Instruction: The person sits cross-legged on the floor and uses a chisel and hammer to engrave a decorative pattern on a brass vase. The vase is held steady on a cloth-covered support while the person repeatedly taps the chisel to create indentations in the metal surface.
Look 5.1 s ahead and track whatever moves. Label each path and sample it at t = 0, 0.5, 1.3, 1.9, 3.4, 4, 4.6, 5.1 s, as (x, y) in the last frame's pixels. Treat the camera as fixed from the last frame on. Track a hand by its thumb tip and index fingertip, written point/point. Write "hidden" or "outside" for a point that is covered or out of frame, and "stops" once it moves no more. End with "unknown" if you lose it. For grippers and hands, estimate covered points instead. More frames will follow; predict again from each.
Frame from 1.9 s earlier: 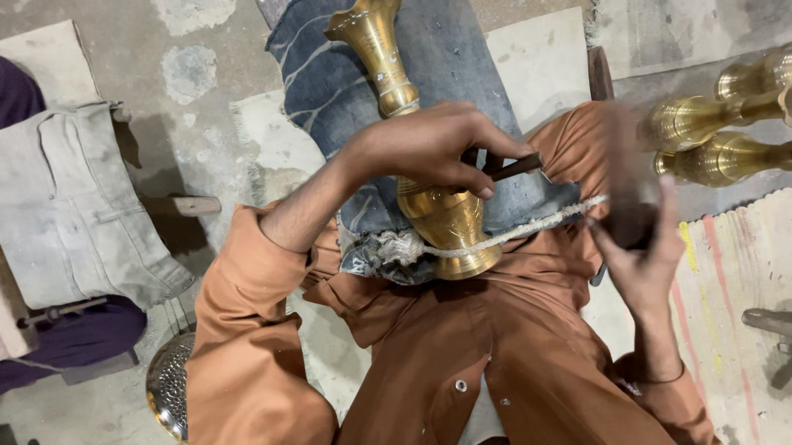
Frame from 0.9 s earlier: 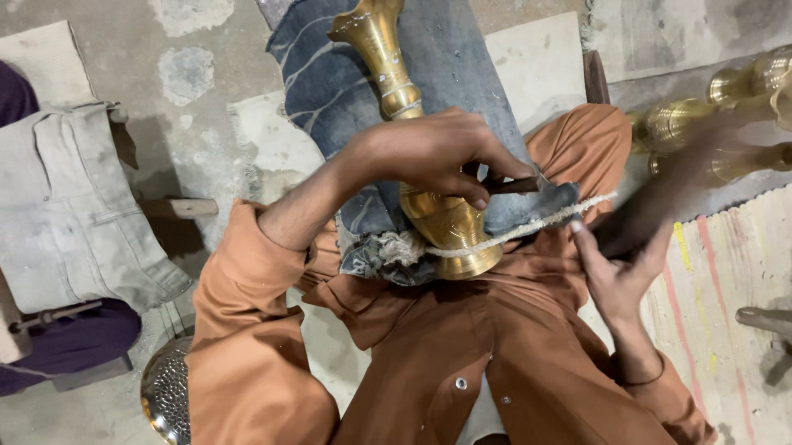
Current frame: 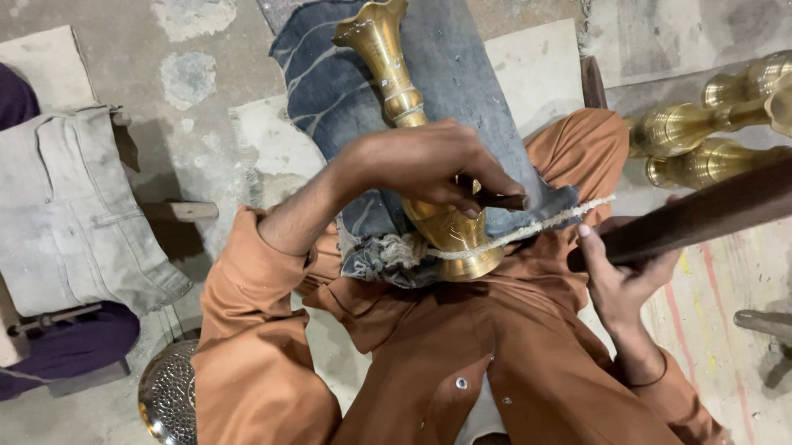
dark metal chisel: (495, 200) (478, 135) (467, 174) (470, 175) (436, 160) (434, 169) (422, 180) (424, 186)
wooden mallet stick: (693, 219) (642, 174) (701, 124) (587, 151) (577, 45) (565, 98) (568, 40) (570, 38)
left hand: (476, 217)/(525, 199) (485, 175)/(519, 136) (468, 200)/(474, 171) (473, 201)/(484, 170) (457, 180)/(441, 145) (452, 190)/(437, 160) (446, 197)/(432, 180) (448, 201)/(431, 182)
right hand: (586, 222)/(624, 213) (576, 230)/(605, 215) (615, 238)/(640, 196) (655, 178)/(688, 123) (619, 105)/(605, 23) (639, 104)/(620, 18) (620, 103)/(576, 29) (608, 104)/(553, 42)

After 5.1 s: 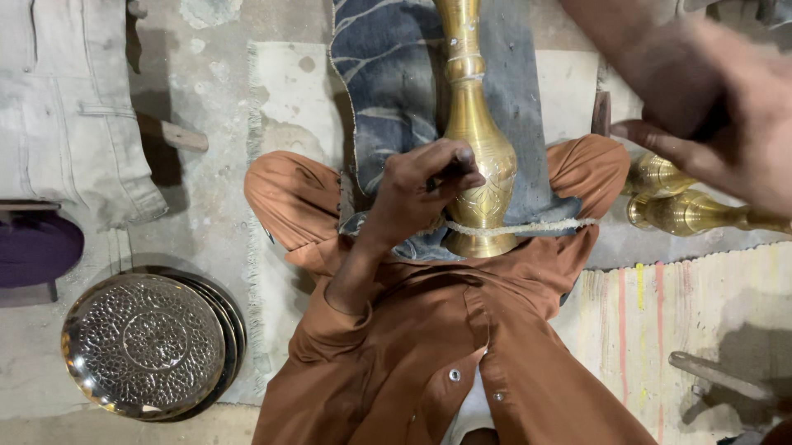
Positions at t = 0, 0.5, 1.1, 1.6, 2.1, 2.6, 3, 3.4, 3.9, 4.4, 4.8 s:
dark metal chisel: (460, 162) (456, 168) (452, 170) (437, 165) (507, 146) (514, 156) (491, 149) (479, 153) (470, 170) (470, 170) (481, 182)
wooden mallet stick: (643, 52) (579, 98) (548, 109) (564, 126) (629, 108) (667, 140) (669, 100) (648, 65) (610, 65) (583, 119) (697, 73)
left hand: (480, 182)/(469, 159) (476, 185)/(465, 169) (473, 189)/(466, 169) (467, 181)/(463, 164) (511, 176)/(511, 140) (510, 185)/(522, 149) (503, 177)/(502, 141) (498, 176)/(487, 145) (487, 185)/(477, 163) (487, 189)/(480, 157) (488, 199)/(491, 174)
right hand: (654, 124)/(632, 49) (640, 122)/(620, 57) (650, 140)/(623, 53) (673, 150)/(638, 77) (677, 163)/(702, 97) (678, 180)/(718, 141) (653, 159)/(666, 92) (643, 135)/(657, 54) (640, 145)/(634, 54) (628, 150)/(631, 63) (640, 164)/(660, 73)

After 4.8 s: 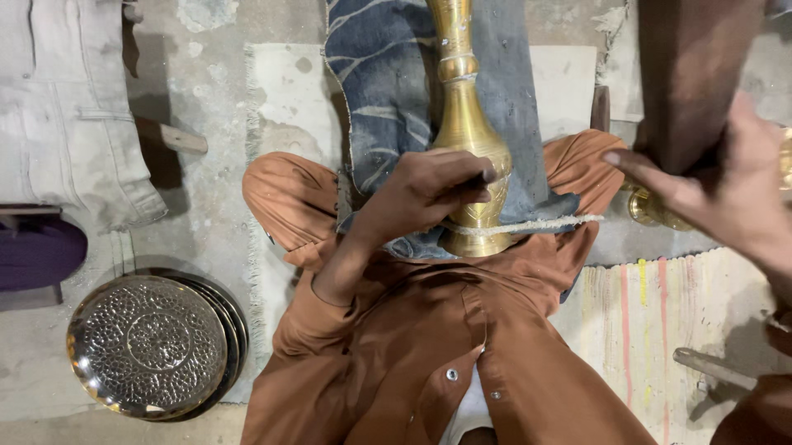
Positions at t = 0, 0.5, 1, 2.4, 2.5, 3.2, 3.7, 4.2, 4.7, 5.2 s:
dark metal chisel: (478, 180) (494, 145) (500, 150) (461, 176) (456, 170) (424, 128) (404, 101) (439, 90) (463, 83) (540, 149)
wooden mallet stick: (693, 68) (632, 115) (728, 70) (619, 64) (530, 146) (559, 146) (572, 130) (553, 121) (567, 137) (605, 196)
left hand: (485, 198)/(488, 173) (499, 176)/(507, 135) (505, 179)/(520, 138) (484, 184)/(469, 165) (482, 187)/(469, 167) (467, 163)/(468, 149) (411, 95)/(407, 93) (458, 90)/(449, 84) (481, 104)/(475, 81) (524, 174)/(558, 150)
right hand: (637, 160)/(656, 68) (663, 179)/(699, 104) (669, 156)/(709, 132) (618, 144)/(611, 54) (637, 149)/(595, 79) (628, 174)/(612, 109) (528, 227)/(535, 166) (513, 212)/(520, 159) (527, 222)/(537, 173) (542, 254)/(573, 222)

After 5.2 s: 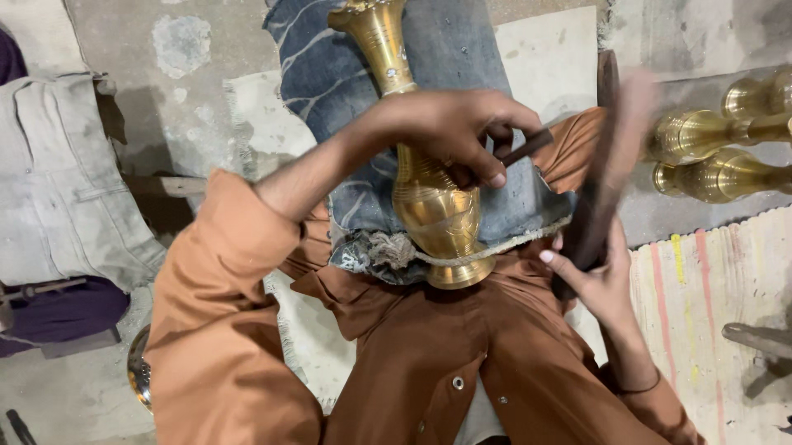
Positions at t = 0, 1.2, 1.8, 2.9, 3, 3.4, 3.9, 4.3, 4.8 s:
dark metal chisel: (516, 155) (518, 168) (512, 150) (493, 133) (493, 133) (485, 127) (470, 127) (464, 139) (461, 138)
wooden mallet stick: (606, 183) (604, 175) (629, 126) (649, 71) (604, 95) (572, 90) (632, 54) (584, 70) (641, 45)
left hand: (501, 185)/(537, 152) (496, 194)/(552, 175) (495, 182)/(539, 156) (494, 159)/(517, 120) (495, 161)/(518, 120) (489, 158)/(505, 104) (479, 154)/(476, 85) (480, 159)/(465, 97) (474, 163)/(461, 104)
right hand: (544, 251)/(574, 214) (567, 231)/(616, 188) (596, 207)/(651, 149) (623, 164)/(653, 97) (618, 168)/(640, 96) (607, 160)/(626, 70) (631, 138)/(643, 36) (642, 125)/(627, 33) (636, 127)/(640, 24)

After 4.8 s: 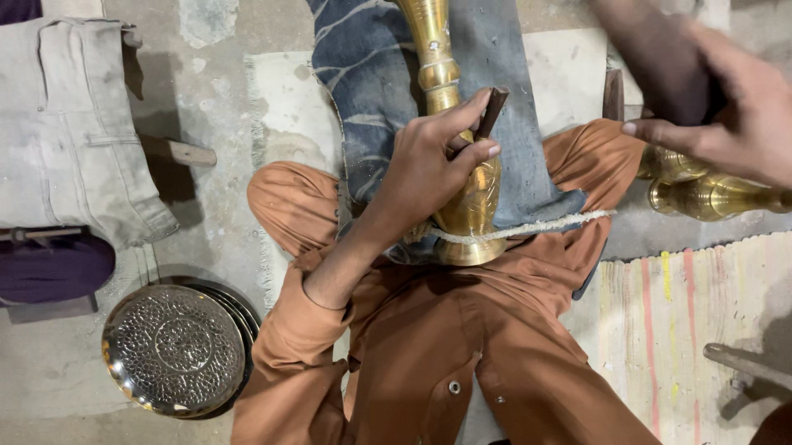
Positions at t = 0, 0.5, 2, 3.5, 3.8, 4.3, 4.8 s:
dark metal chisel: (486, 122) (485, 131) (492, 165) (491, 178) (489, 179) (487, 182) hidden
wooden mallet stick: (658, 56) (648, 80) (660, 87) (678, 90) (586, 163) (594, 157) (560, 177)
left hand: (497, 147)/(490, 90) (495, 152)/(487, 101) (495, 183)/(500, 144) (486, 198)/(492, 169) (490, 198)/(497, 166) (484, 208)/(494, 167) (484, 202)/(496, 175)
right hand: (647, 133)/(660, 36) (644, 134)/(653, 50) (636, 162)/(650, 94) (641, 180)/(665, 106) (632, 182)/(648, 121) (645, 188)/(681, 112) (628, 197)/(646, 134)

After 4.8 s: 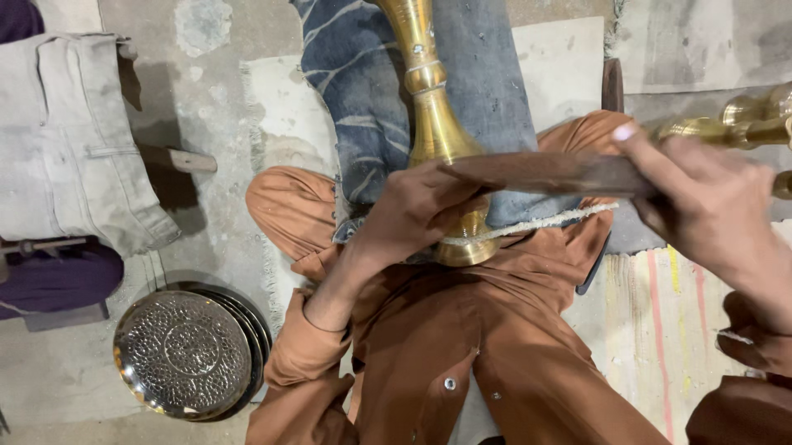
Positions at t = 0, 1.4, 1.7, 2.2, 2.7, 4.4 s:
dark metal chisel: hidden (372, 106) (445, 100) (494, 111) (500, 119) (454, 109)
wooden mallet stick: (557, 173) (513, 133) (560, 122) (579, 124) (654, 70) hidden
left hand: (477, 202)/(488, 174) (384, 103)/(370, 83) (457, 125)/(452, 71) (492, 144)/(520, 73) (495, 149)/(533, 92) (469, 130)/(446, 76)
right hand: (628, 191)/(643, 126) (508, 236)/(506, 173) (548, 203)/(554, 155) (609, 177)/(620, 108) (613, 143)/(662, 81) unknown

